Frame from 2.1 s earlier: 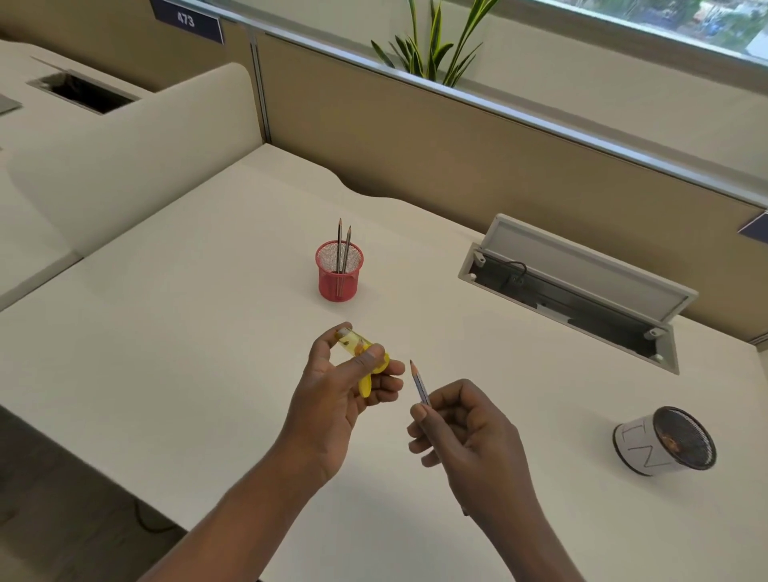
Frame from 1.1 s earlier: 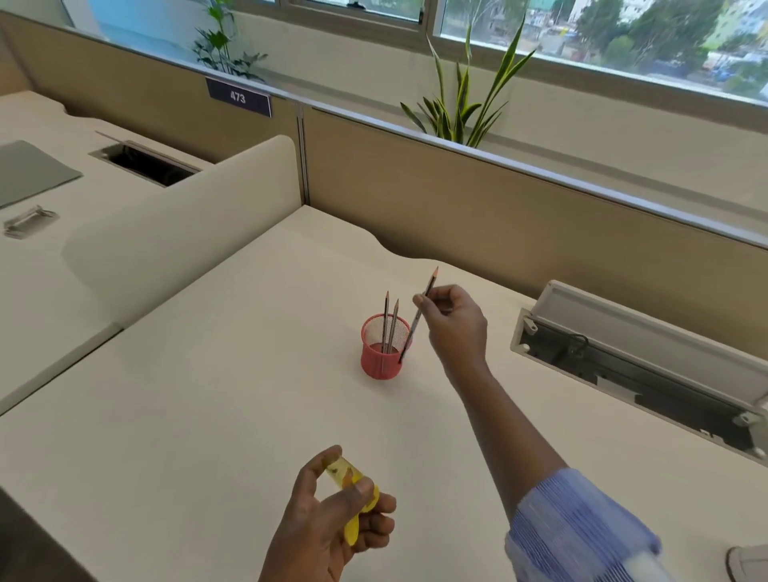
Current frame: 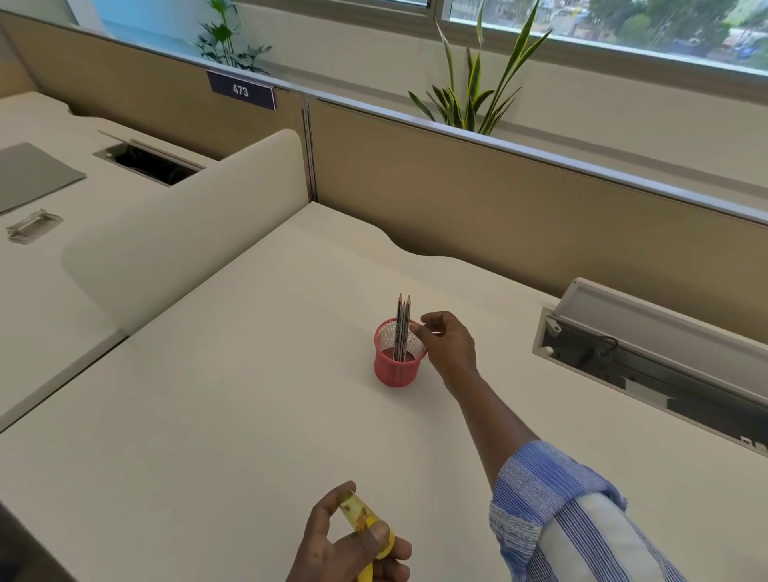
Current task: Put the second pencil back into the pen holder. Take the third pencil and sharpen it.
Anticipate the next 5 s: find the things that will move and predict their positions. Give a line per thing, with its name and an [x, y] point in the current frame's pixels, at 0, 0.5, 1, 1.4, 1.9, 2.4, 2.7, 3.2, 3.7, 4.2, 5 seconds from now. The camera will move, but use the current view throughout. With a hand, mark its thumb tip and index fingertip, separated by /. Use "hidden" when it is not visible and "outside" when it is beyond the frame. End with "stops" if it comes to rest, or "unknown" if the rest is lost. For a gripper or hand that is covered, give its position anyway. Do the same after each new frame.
translucent yellow pencil sharpener: [364, 520] [359, 520] [363, 523] [397, 522] outside outside outside [551, 572] [537, 576] [560, 566] [527, 561]
yellow sharpener cap: [383, 544] [378, 543] [382, 546] [419, 543] outside outside outside outside outside outside outside
dark striped pencil: [400, 332] [397, 333] [400, 282] [552, 359] outside outside outside outside outside outside outside
left hand: [382, 540]/[373, 488] [376, 541]/[367, 491] [382, 545]/[368, 492] [430, 546]/[395, 480] outside/[505, 530] outside/[562, 565] outside/[528, 554] outside/[531, 512] outside/[523, 519] outside/[541, 497] outside/[511, 499]
right hand: [411, 322]/[423, 321] [391, 317]/[401, 317] [407, 257]/[417, 251] [549, 343]/[529, 350] outside outside outside outside outside outside outside

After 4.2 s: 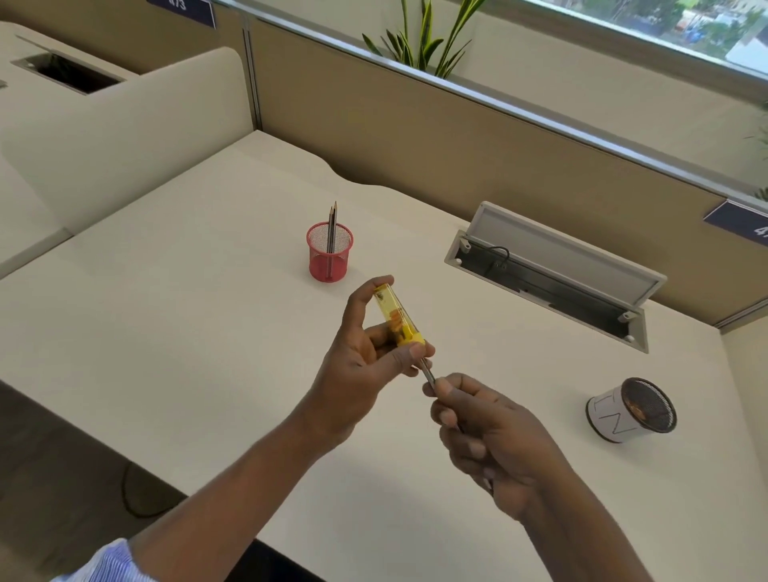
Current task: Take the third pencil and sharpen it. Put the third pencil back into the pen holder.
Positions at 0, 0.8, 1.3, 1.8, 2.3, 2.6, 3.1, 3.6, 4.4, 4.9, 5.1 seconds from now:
translucent yellow pencil sharpener: [397, 314] [383, 324] [390, 315] [383, 318] [379, 322] [384, 323] [369, 313] [358, 317] [297, 307] [284, 310] [279, 311]
yellow sharpener cap: [413, 342] [398, 346] [406, 339] [402, 339] [396, 345] [399, 346] [387, 330] [375, 328] [311, 315] [298, 318] [293, 319]
dark striped pencil: [454, 418] [432, 398] [441, 392] [439, 380] [431, 389] [430, 395] [436, 414] [434, 394] [387, 275] [352, 180] [339, 207]
left hand: [420, 347]/[392, 281] [412, 346]/[377, 291] [419, 340]/[383, 281] [415, 336]/[372, 284] [412, 340]/[371, 290] [412, 346]/[382, 289] [388, 329]/[366, 285] [375, 321]/[357, 297] [308, 305]/[295, 292] [296, 308]/[284, 298] [291, 310]/[281, 299]
right hand: [437, 388]/[432, 398] [422, 378]/[430, 395] [422, 370]/[430, 390] [416, 365]/[429, 381] [406, 376]/[413, 388] [416, 372]/[402, 390] [415, 371]/[391, 388] [406, 367]/[399, 375] [385, 257]/[379, 257] [359, 164]/[363, 164] [345, 187]/[349, 188]

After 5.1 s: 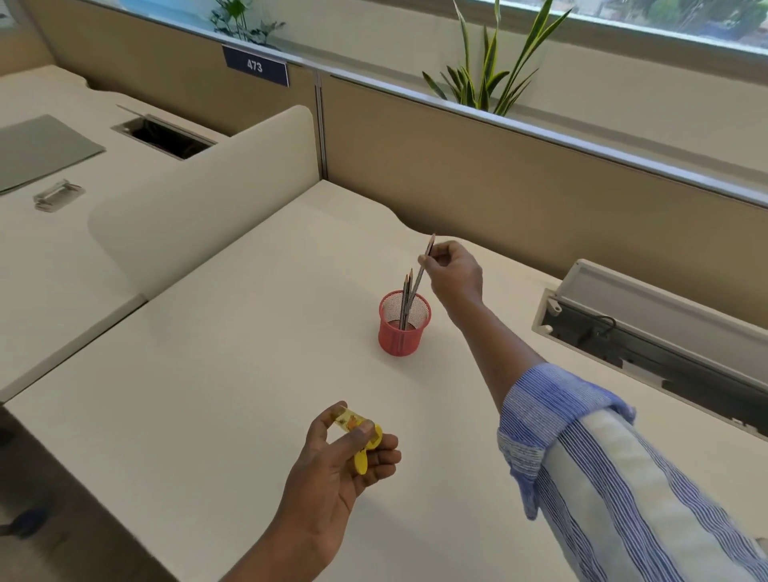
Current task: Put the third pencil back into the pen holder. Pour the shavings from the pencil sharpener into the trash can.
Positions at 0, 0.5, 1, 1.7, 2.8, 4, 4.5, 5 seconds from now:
translucent yellow pencil sharpener: [356, 425] [364, 423] [449, 500] [554, 567] [573, 572] [600, 562] [613, 559] [655, 566]
yellow sharpener cap: [373, 437] [379, 435] [448, 506] [553, 547] [569, 550] [599, 523] [611, 505] [636, 506]
dark striped pencil: [418, 280] [406, 305] stops
left hand: [373, 432]/[356, 402] [379, 429]/[364, 402] [460, 491]/[458, 511] [573, 491]/[555, 564] [578, 525]/[584, 571] [599, 521]/[617, 493] [603, 509]/[624, 486] [625, 505]/[647, 490]
right hand: [424, 257]/[428, 257] [427, 282]/[432, 283] [459, 429]/[429, 438] [542, 567]/[545, 536] [574, 578]/[569, 531] [594, 558]/[590, 557] [632, 546]/[590, 532] [678, 536]/[619, 578]

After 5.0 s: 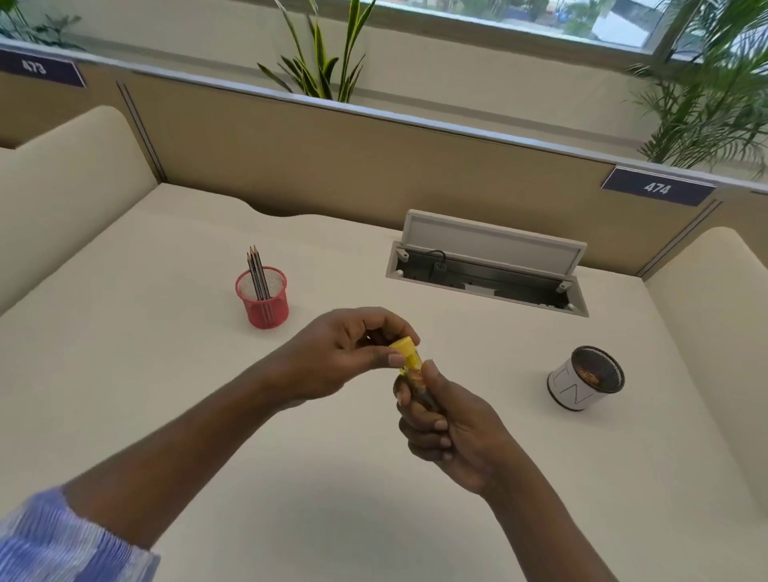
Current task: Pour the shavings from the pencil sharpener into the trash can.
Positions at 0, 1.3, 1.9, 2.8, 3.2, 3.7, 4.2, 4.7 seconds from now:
translucent yellow pencil sharpener: [416, 382] [584, 359] [635, 342] [632, 364] [638, 365] [627, 371] [633, 370] [635, 364]
yellow sharpener cap: [406, 352] [580, 336] [619, 320] [594, 353] [596, 344] [598, 341] [602, 342] [606, 346]
left hand: [398, 353]/[412, 340] [580, 333]/[577, 332] [631, 305]/[608, 321] [594, 356]/[599, 345] [598, 342]/[589, 341] [598, 330]/[596, 345] [603, 331]/[596, 346] [608, 336]/[598, 343]
right hand: [425, 358]/[399, 399] [586, 352]/[554, 368] [637, 349]/[621, 346] [635, 375]/[631, 353] [636, 374]/[640, 360] [628, 375]/[613, 339] [636, 372]/[621, 346] [641, 364]/[629, 356]

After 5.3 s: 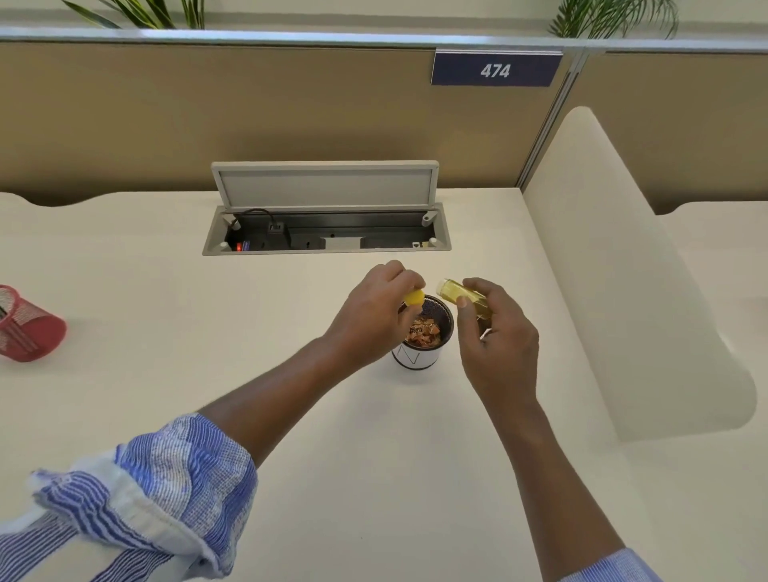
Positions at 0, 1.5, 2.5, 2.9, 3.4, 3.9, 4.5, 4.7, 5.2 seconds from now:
yellow sharpener cap: [414, 298] [425, 305] [433, 299] [432, 303] [433, 304] [435, 302] [443, 303] [440, 305] [430, 309]
left hand: [416, 304]/[420, 283] [427, 287]/[415, 295] [414, 304]/[410, 310] [420, 301]/[419, 307] [427, 307]/[423, 310] [425, 302]/[429, 314] [414, 308]/[426, 271] [425, 324]/[433, 276] [423, 311]/[425, 307]
right hand: [468, 299]/[468, 280] [431, 299]/[428, 293] [434, 301]/[440, 293] [433, 304]/[442, 301] [433, 307]/[443, 307] [438, 307]/[446, 308] [447, 309]/[456, 305] [447, 312]/[456, 311] [438, 315]/[443, 308]

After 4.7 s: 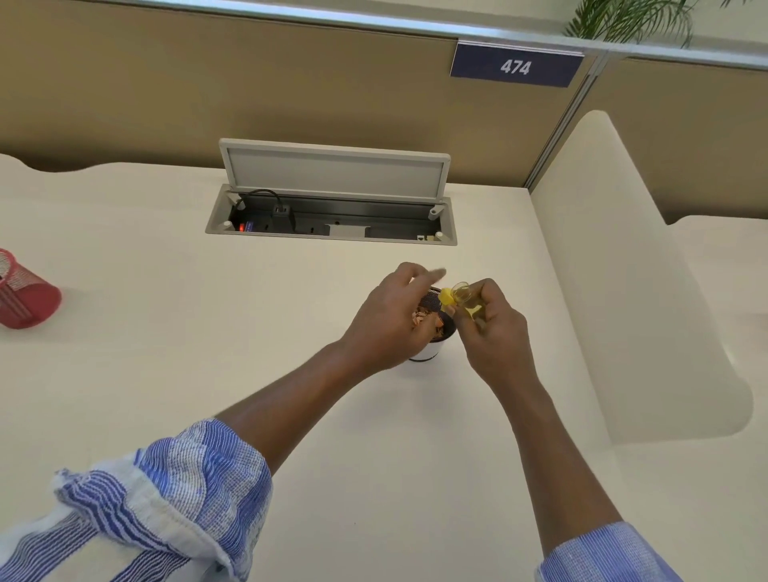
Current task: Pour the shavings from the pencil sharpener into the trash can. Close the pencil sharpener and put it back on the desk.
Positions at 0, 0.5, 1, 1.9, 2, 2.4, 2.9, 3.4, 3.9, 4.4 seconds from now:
translucent yellow pencil sharpener: [469, 300] [466, 301] [447, 309] [331, 330] [312, 337] [196, 344] [79, 391] [76, 381] [152, 379] [216, 365]
yellow sharpener cap: [448, 298] [438, 301] [412, 280] [292, 317] [268, 322] [164, 327] [61, 338] [62, 330] [147, 339] [216, 338]
left hand: [432, 315]/[443, 268] [430, 303]/[433, 299] [405, 274]/[416, 274] [296, 330]/[294, 315] [272, 336]/[271, 319] [161, 353]/[176, 296] [96, 425]/[93, 330] [97, 422]/[83, 310] [165, 416]/[147, 313] [226, 396]/[219, 326]
right hand: [453, 305]/[463, 304] [445, 307]/[451, 301] [437, 318]/[442, 307] [310, 343]/[316, 321] [284, 346]/[290, 332] [180, 349]/[190, 356] [39, 365]/[63, 378] [67, 344]/[55, 364] [157, 351]/[136, 364] [234, 381]/[246, 367]

